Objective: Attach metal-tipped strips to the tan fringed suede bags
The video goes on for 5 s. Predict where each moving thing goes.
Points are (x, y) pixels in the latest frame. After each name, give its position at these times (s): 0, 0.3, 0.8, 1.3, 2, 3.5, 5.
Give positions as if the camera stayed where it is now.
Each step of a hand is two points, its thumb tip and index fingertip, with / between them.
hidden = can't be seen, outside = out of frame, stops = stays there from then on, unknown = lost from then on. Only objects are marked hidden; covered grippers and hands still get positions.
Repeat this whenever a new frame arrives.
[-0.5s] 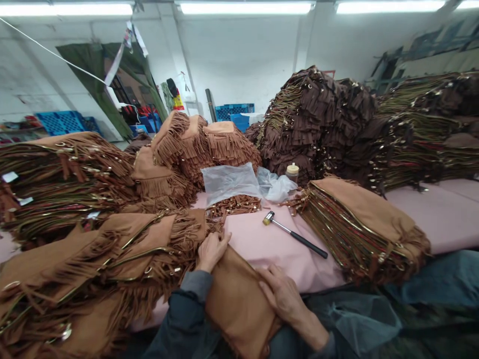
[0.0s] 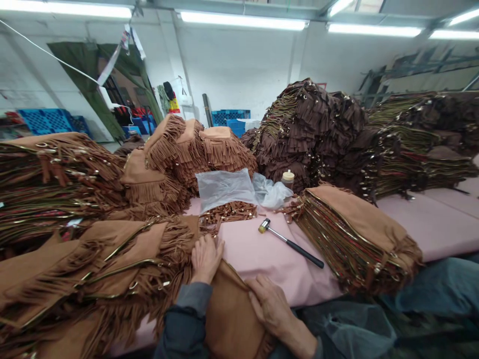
small mallet with black handle: (290, 243) (290, 243) (290, 243) (290, 243) (290, 243) (290, 243) (281, 240)
tan fringed suede bag: (232, 311) (237, 303) (220, 286) (248, 312) (252, 320) (248, 316) (251, 326)
metal-tipped suede strip: hidden hidden hidden (250, 223) (252, 227) (246, 236) (247, 240)
left hand: (221, 239)/(212, 240) (215, 247)/(214, 244) (235, 236)/(235, 236) (236, 233)/(234, 223) (235, 232)/(236, 226) (244, 241)/(245, 234) (244, 241)/(243, 241)
right hand: (253, 294)/(246, 289) (246, 226)/(243, 226) (240, 222)/(236, 221) (249, 223)/(247, 225) (248, 228)/(247, 230) (250, 232)/(248, 235) (280, 238)/(278, 234)

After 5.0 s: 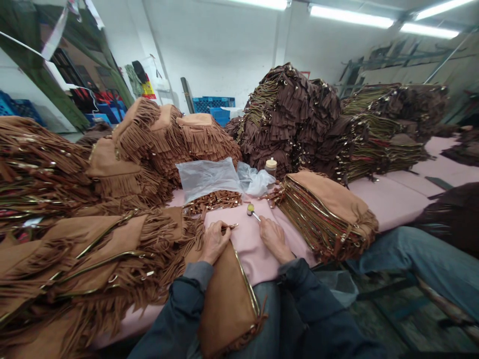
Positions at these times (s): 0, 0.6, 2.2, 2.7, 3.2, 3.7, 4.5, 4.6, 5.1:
tan fringed suede bag: (227, 297) (227, 294) hidden (339, 196) stops
tan fringed suede bag: (131, 239) (131, 239) (103, 261) (112, 272) (181, 275) (202, 261) (220, 304) (220, 301) (222, 293)
left hand: (228, 229)/(227, 229) (226, 226)/(226, 226) (128, 257)/(120, 252) (155, 273)/(159, 270) (233, 262)/(236, 256) (212, 277)/(213, 274) (238, 239)/(236, 242) (236, 237)/(234, 238) (230, 232)/(229, 230)
right hand: (263, 223)/(261, 220) (251, 234)/(249, 229) unknown

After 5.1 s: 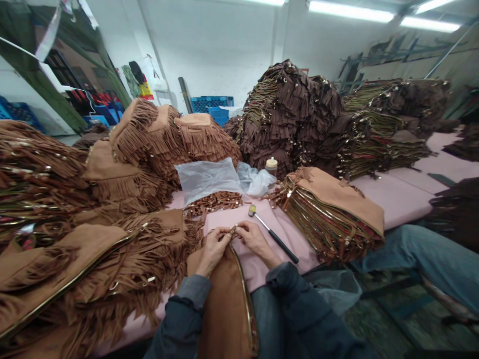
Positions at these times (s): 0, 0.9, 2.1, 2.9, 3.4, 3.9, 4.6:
tan fringed suede bag: (225, 299) (222, 295) (214, 293) (219, 305) (226, 310) (227, 314) (225, 318)
metal-tipped suede strip: hidden hidden hidden (248, 218) (247, 228) (242, 232) (241, 237)
left hand: (231, 235)/(230, 232) (230, 231)/(231, 237) (214, 236)/(217, 238) (220, 236)/(221, 239) (235, 238)/(235, 244) (235, 240)/(236, 244) (233, 242)/(239, 244)
right hand: (238, 229)/(235, 229) (233, 229)/(236, 230) (228, 207)/(229, 208) (244, 225)/(243, 221) (246, 227)/(245, 230) (244, 233)/(242, 232) (239, 241)/(236, 243)

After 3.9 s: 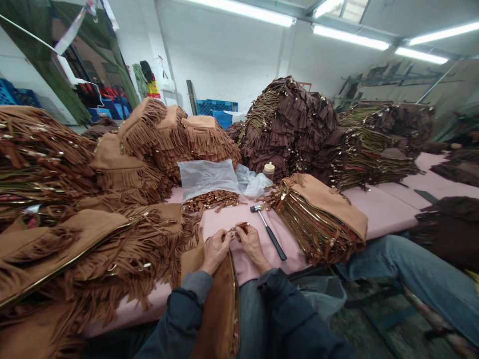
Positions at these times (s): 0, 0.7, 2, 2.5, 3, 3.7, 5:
small mallet with black handle: (269, 230) (269, 230) (273, 225) (250, 237) (258, 231) (265, 237) (265, 237)
tan fringed suede bag: (216, 302) (214, 304) (217, 296) (221, 297) (222, 296) (244, 266) (331, 190)
left hand: (229, 235)/(229, 239) (227, 237)/(233, 239) (231, 232)/(229, 233) (229, 229)/(227, 231) (228, 228)/(227, 231) (215, 223)/(213, 217) (220, 235)/(220, 230)
right hand: (238, 228)/(236, 228) (233, 235)/(230, 237) (274, 225)/(273, 225) (253, 239)/(247, 230) (260, 235)/(254, 225) (255, 246)/(247, 240) (364, 213)/(362, 209)

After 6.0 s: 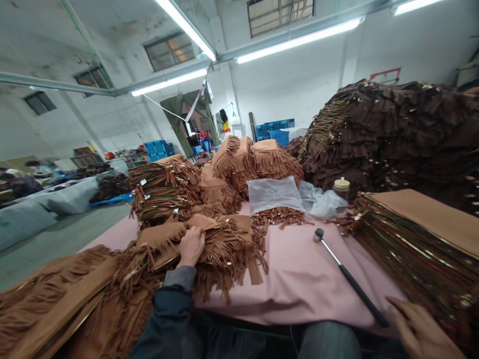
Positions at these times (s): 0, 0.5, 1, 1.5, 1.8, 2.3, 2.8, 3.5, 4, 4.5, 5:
small mallet with black handle: (343, 268) (341, 267) (342, 264) (330, 250) stops
tan fringed suede bag: (183, 237) (233, 268) (247, 272) (246, 269) (245, 267) (246, 271) (246, 273) (243, 279) (244, 274) stops
left hand: (203, 235)/(203, 235) (264, 262)/(265, 261) (282, 241)/(283, 243) (272, 236)/(270, 234) (270, 236)/(268, 231) (275, 241)/(279, 239) (277, 244)/(281, 244) (280, 247)/(283, 248) (278, 246)/(280, 243) (278, 247)/(278, 238) (280, 248)/(278, 239)

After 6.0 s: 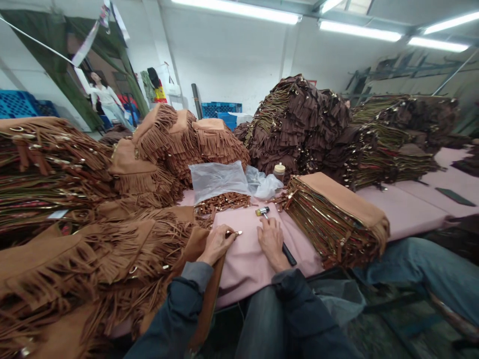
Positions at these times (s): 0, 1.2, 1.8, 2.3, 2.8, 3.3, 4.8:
small mallet with black handle: (277, 234) (264, 233) (266, 241) stops
tan fringed suede bag: (191, 271) (192, 273) (239, 281) (400, 140) (342, 198) (334, 194) (334, 194)
tan fringed suede bag: (133, 241) (133, 241) (133, 241) (133, 241) (133, 241) (127, 259) (130, 265)
metal-tipped suede strip: (235, 233) (234, 231) (241, 221) hidden hidden hidden hidden
left hand: (234, 235)/(234, 234) (232, 231)/(232, 233) (239, 228)/(236, 226) (240, 245)/(240, 243) (171, 247)/(166, 237) (128, 259)/(129, 262) (163, 245)/(176, 238)
right hand: (260, 229)/(261, 223) (264, 234)/(260, 228) (245, 268)/(244, 245) (389, 141)/(386, 121) (325, 209)/(325, 202) (267, 255)/(267, 246) (269, 255)/(268, 245)

